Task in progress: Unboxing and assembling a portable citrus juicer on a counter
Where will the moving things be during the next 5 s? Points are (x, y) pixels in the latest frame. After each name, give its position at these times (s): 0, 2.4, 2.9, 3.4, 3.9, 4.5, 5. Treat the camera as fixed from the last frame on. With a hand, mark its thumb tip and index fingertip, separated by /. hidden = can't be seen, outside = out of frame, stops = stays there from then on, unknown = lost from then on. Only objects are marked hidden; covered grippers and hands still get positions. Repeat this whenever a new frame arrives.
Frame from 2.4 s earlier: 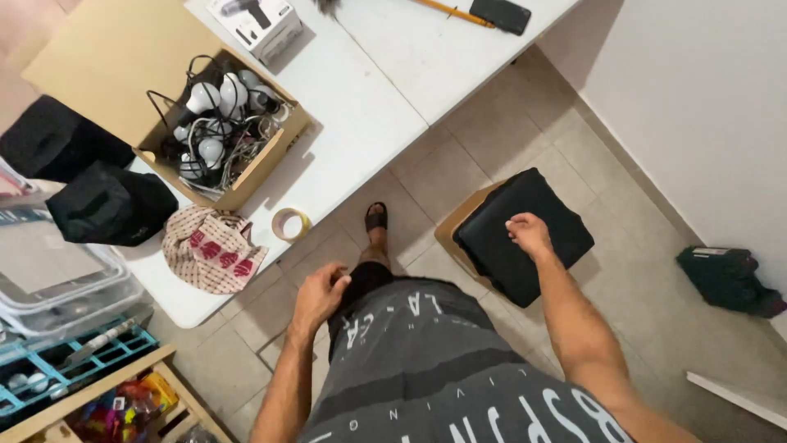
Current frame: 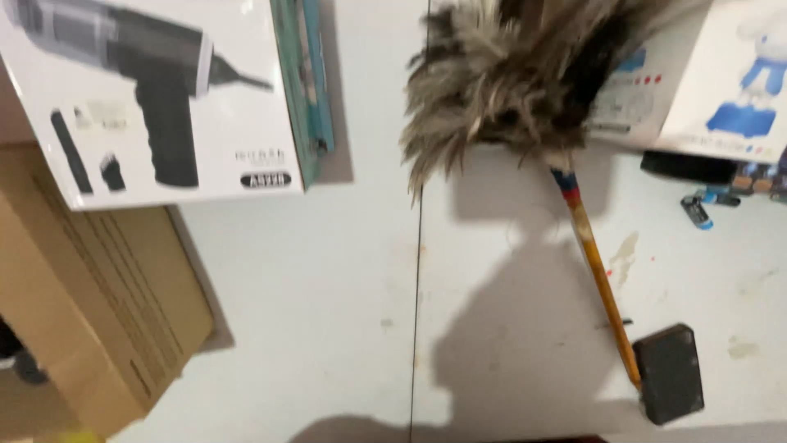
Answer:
right hand: (514, 397)/(511, 396) outside outside outside outside outside outside

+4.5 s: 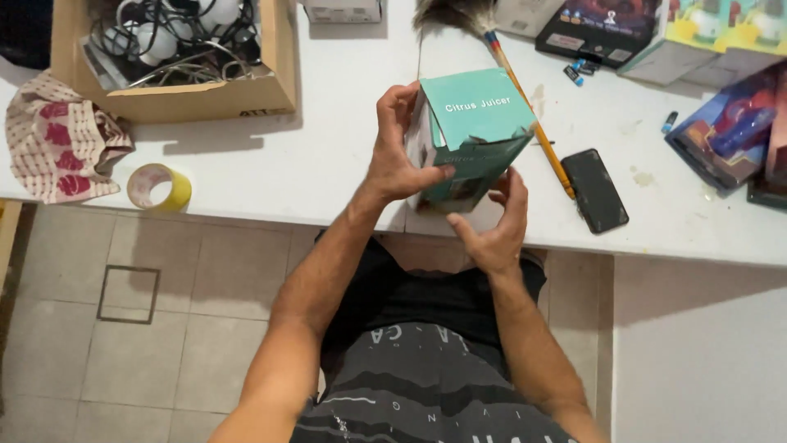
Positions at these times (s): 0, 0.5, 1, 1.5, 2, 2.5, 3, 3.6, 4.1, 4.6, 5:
teal citrus juicer box: (470, 138) (462, 149) (462, 140) (461, 144) (460, 144) (465, 149) (459, 149) (458, 148) (460, 153) (461, 154) (460, 147)
left hand: (458, 170)/(414, 87) (438, 178)/(416, 75) (442, 157)/(436, 84) (442, 157)/(441, 104) (445, 159)/(443, 109) (449, 152)/(448, 98) (444, 158)/(421, 91) (432, 150)/(426, 168) (437, 177)/(451, 157) (447, 141)/(444, 97) (449, 193)/(468, 149)
right hand: (447, 215)/(515, 168) (490, 131)/(488, 105) (471, 162)/(475, 116) (481, 177)/(479, 125) (479, 162)/(478, 126) (496, 138)/(490, 102) (481, 162)/(472, 115) (478, 189)/(466, 111) (495, 149)/(467, 95) (489, 77)/(486, 50) (536, 85)/(532, 65)

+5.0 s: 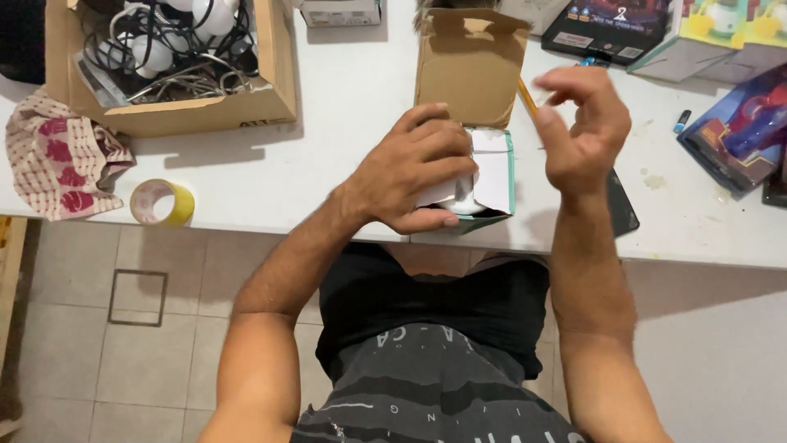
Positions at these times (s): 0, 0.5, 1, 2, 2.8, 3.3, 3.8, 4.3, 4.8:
teal citrus juicer box: (467, 172) (466, 163) (464, 161) (454, 196) (480, 175) (456, 120) (378, 59) (411, 125) (426, 126)
white and clear citrus juicer body: hidden hidden hidden hidden (573, 177) (649, 138) (659, 128) (576, 179) (610, 214)
clear plastic bag: hidden (487, 162) (487, 162) hidden (587, 176) (649, 141) (651, 132) (575, 179) (618, 200)
round white juicer lid: (465, 187) (465, 187) (465, 187) hidden (602, 177) outside outside (676, 178) (658, 188)
left hand: (457, 222)/(475, 172) (425, 218)/(407, 170) (436, 230)/(397, 118) (436, 232)/(473, 174) (479, 203)/(470, 134) (464, 154)/(432, 69) (374, 87)/(349, 26) (370, 137)/(351, 80) (399, 174)/(341, 87)
right hand: (546, 106)/(543, 85) (519, 210)/(518, 148) (541, 199)/(526, 162) (493, 223)/(530, 142) (547, 214)/(631, 159) (688, 238)/(683, 143) (706, 209)/(714, 110) (603, 231)/(696, 153) (594, 231)/(672, 163)

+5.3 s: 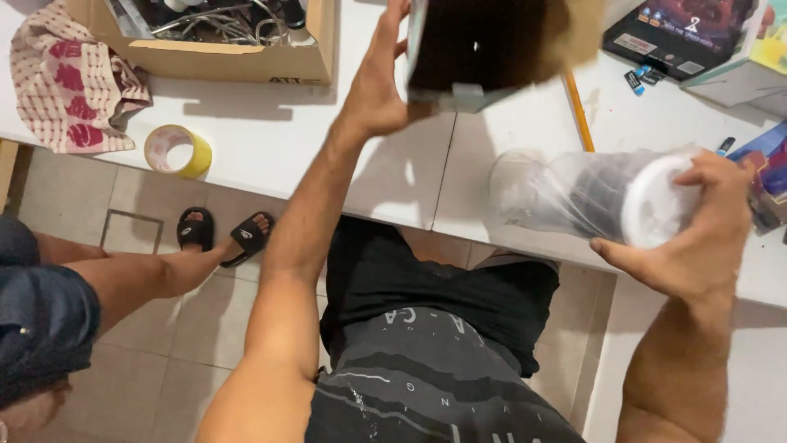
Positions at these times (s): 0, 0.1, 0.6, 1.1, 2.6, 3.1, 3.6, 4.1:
teal citrus juicer box: (480, 49) (448, 42) (409, 30) (420, 39) stops
white and clear citrus juicer body: (574, 193) (551, 185) (503, 156) (528, 164) (497, 148) stops
clear plastic bag: (568, 193) (545, 185) (497, 162) (544, 157) (483, 163) (473, 169) (477, 173) (478, 182)
round white juicer lid: (664, 203) (630, 187) (548, 135) (547, 134) (542, 127) (550, 130) (546, 130) (545, 122)
left hand: (443, 104)/outside (430, 73)/outside (396, 42)/outside (530, 184)/(510, 91) (463, 152)/(470, 128) (458, 143)/(465, 132) (458, 169)/(463, 106) (473, 198)/(467, 135)
right hand: (599, 239)/(686, 176) (577, 228)/(651, 160) (511, 182)/(557, 111) (519, 184)/(573, 118) (478, 199)/(511, 150) (483, 183)/(523, 140) (470, 193)/(508, 152) (498, 195)/(566, 129)

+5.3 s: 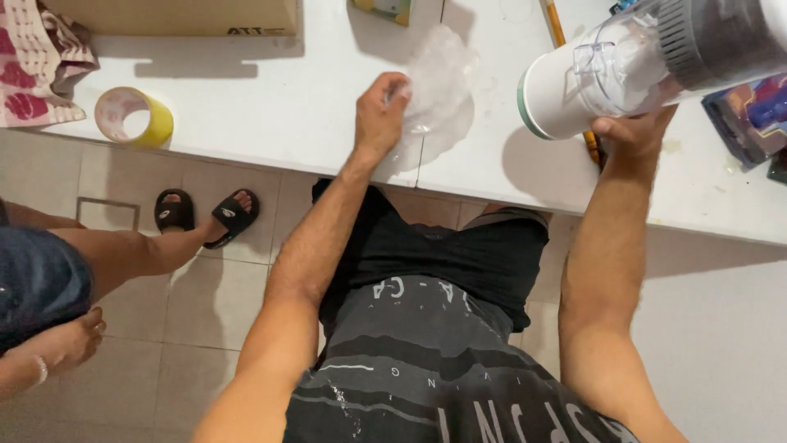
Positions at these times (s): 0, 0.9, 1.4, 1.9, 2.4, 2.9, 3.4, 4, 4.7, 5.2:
white and clear citrus juicer body: (633, 64) (624, 82) (606, 88) (512, 95) (481, 126) (507, 89) (507, 89) (507, 89) (507, 89) (524, 95)
clear plastic bag: (430, 96) (364, 58) (353, 54) stops
round white juicer lid: hidden hidden hidden (572, 65) (575, 71) (410, 99) (401, 101) (407, 99) (417, 94) (417, 94)
left hand: (406, 94)/(408, 84) (379, 75)/(350, 26) (384, 75)/(347, 24) (431, 116)/(419, 72) (562, 123)/(592, 25) (413, 134)/(416, 61) (412, 148)/(416, 74) (501, 98)/(484, 96) (481, 123)/(455, 22) (487, 160)/(481, 97)
right hand: (584, 131)/(621, 50) (569, 140)/(613, 58) (568, 144)/(609, 61) (473, 147)/(513, 84) (453, 143)/(482, 109) (572, 108)/(590, 72) (556, 109)/(554, 108) (557, 108)/(548, 107) (496, 138)/(566, 22) (520, 113)/(575, 22)

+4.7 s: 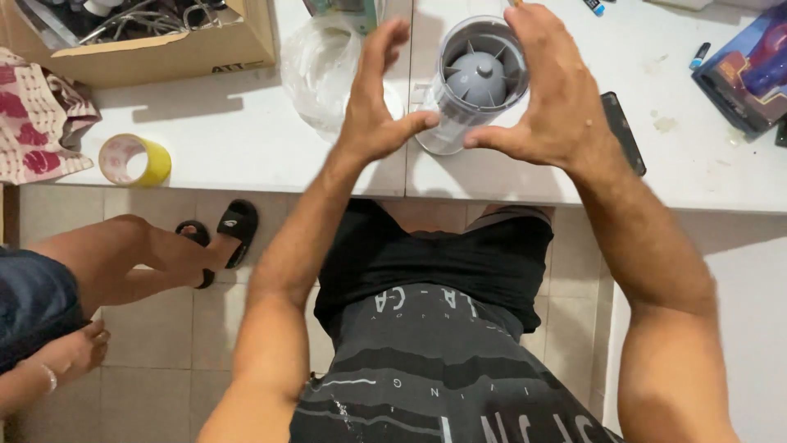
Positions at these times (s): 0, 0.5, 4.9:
white and clear citrus juicer body: (467, 90) (488, 92) (538, 86)
left hand: (444, 127)/(406, 32) (466, 160)/(452, 98) (488, 172)/(483, 101)
right hand: (459, 140)/(507, 18) (482, 111)/(519, 16) unknown

